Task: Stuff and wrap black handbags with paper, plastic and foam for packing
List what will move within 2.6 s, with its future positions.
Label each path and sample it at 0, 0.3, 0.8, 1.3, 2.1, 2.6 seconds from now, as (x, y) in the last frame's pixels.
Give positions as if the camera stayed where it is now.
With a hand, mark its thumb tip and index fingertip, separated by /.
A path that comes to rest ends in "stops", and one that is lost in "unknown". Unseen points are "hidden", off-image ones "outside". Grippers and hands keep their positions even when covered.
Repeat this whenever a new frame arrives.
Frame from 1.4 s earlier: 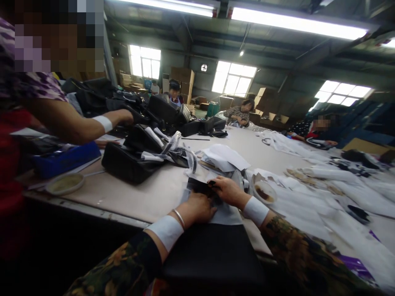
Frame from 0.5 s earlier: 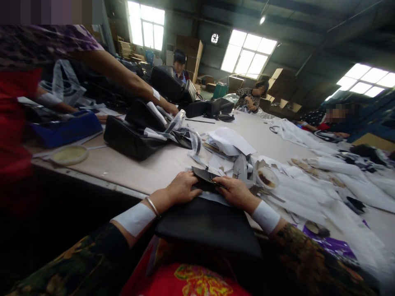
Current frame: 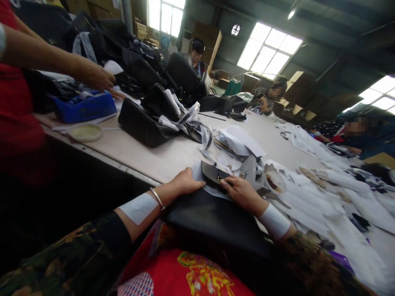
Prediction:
left hand: (205, 183)/(192, 172) (207, 187)/(198, 182) (205, 187)/(204, 188) (201, 190)/(204, 184) (207, 171)/(204, 182) (214, 186)/(215, 196)
right hand: (221, 182)/(220, 185) (219, 183)/(218, 187) (219, 184)/(221, 193) (220, 197)/(214, 194) (239, 200)/(236, 189) (238, 218)/(238, 197)

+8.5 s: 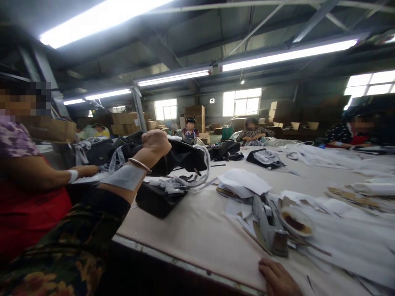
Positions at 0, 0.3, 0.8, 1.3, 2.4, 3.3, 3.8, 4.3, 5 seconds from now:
black handbag with gold zipper and wrapped straps: (176, 156) (206, 239) (213, 288) outside (214, 293) (211, 286) (220, 286) (222, 281) (212, 281)
left hand: (167, 144)/(164, 142) (204, 215)/(200, 215) (193, 239)/(188, 243) outside (194, 291)/(183, 251) (194, 248)/(194, 236) (232, 219)/(229, 217) (230, 204)/(229, 204) (224, 236)/(228, 227)

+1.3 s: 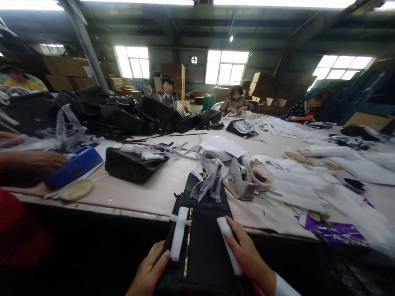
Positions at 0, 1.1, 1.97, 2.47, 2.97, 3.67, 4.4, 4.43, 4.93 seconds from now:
black handbag with gold zipper and wrapped straps: (201, 243) (195, 234) (193, 231) (200, 229) (202, 225) (196, 228) (186, 228) stops
left hand: (168, 252)/(177, 245) (177, 236)/(165, 209) (176, 205)/(176, 195) (212, 178)/(209, 176) (211, 166)/(209, 166) (208, 191)/(211, 184) unknown
right hand: (227, 229)/(226, 216) (188, 218)/(189, 220) (210, 182)/(213, 171) (210, 189)/(208, 190) (219, 171)/(219, 174) (207, 158)/(197, 167) (211, 116)/(210, 115) (210, 116)/(209, 115) (205, 117)/(206, 116)

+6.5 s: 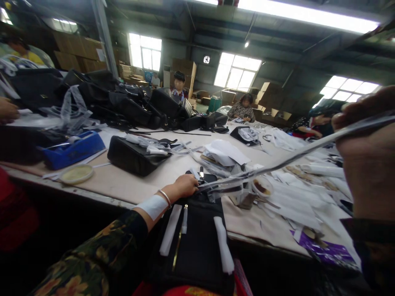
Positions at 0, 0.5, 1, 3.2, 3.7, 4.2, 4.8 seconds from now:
black handbag with gold zipper and wrapped straps: (195, 237) (197, 233) (197, 232) (194, 233) (194, 228) (195, 231) (198, 235)
left hand: (198, 192)/(198, 190) (193, 193)/(191, 194) (216, 190)/(218, 172) (201, 136)/(199, 140) (193, 141)/(197, 142) (201, 147)/(206, 146) (204, 151)/(206, 148)

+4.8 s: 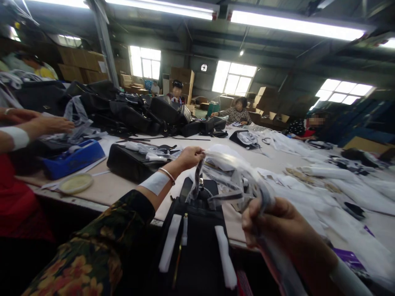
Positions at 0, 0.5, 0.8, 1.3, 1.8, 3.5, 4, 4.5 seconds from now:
black handbag with gold zipper and wrapped straps: (197, 245) (198, 249) (197, 247) (204, 251) (208, 254) (210, 242) (201, 252) (198, 252)
left hand: (203, 157)/(205, 154) (200, 196)/(198, 198) (196, 202)/(196, 202) (220, 177)/(224, 188) (227, 210)/(223, 217) (191, 207)/(188, 191) unknown
right hand: (258, 221)/(251, 218) (252, 204)/(246, 198) (245, 189)/(241, 184) (224, 170)/(221, 169) (227, 159)/(226, 158) (220, 154)/(221, 155) (202, 158)/(203, 160) (204, 179)/(203, 177)

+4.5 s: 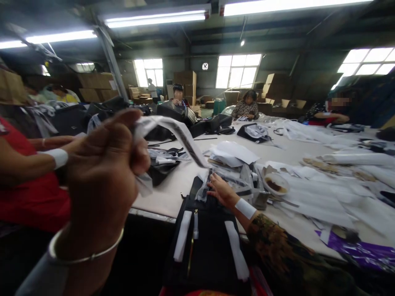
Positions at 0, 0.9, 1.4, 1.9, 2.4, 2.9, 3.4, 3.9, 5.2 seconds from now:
black handbag with gold zipper and wrapped straps: (208, 243) (211, 231) (217, 232) (212, 238) (211, 238) (212, 237) (211, 233) (211, 231) (208, 224)
right hand: (209, 176)/(209, 175) (210, 203)/(209, 207) (213, 202)/(216, 210) (214, 215)/(210, 217) (213, 216)/(211, 216) (214, 213)/(211, 212) (208, 216)/(204, 220) (211, 223)/(212, 230) (220, 223)/(229, 232)

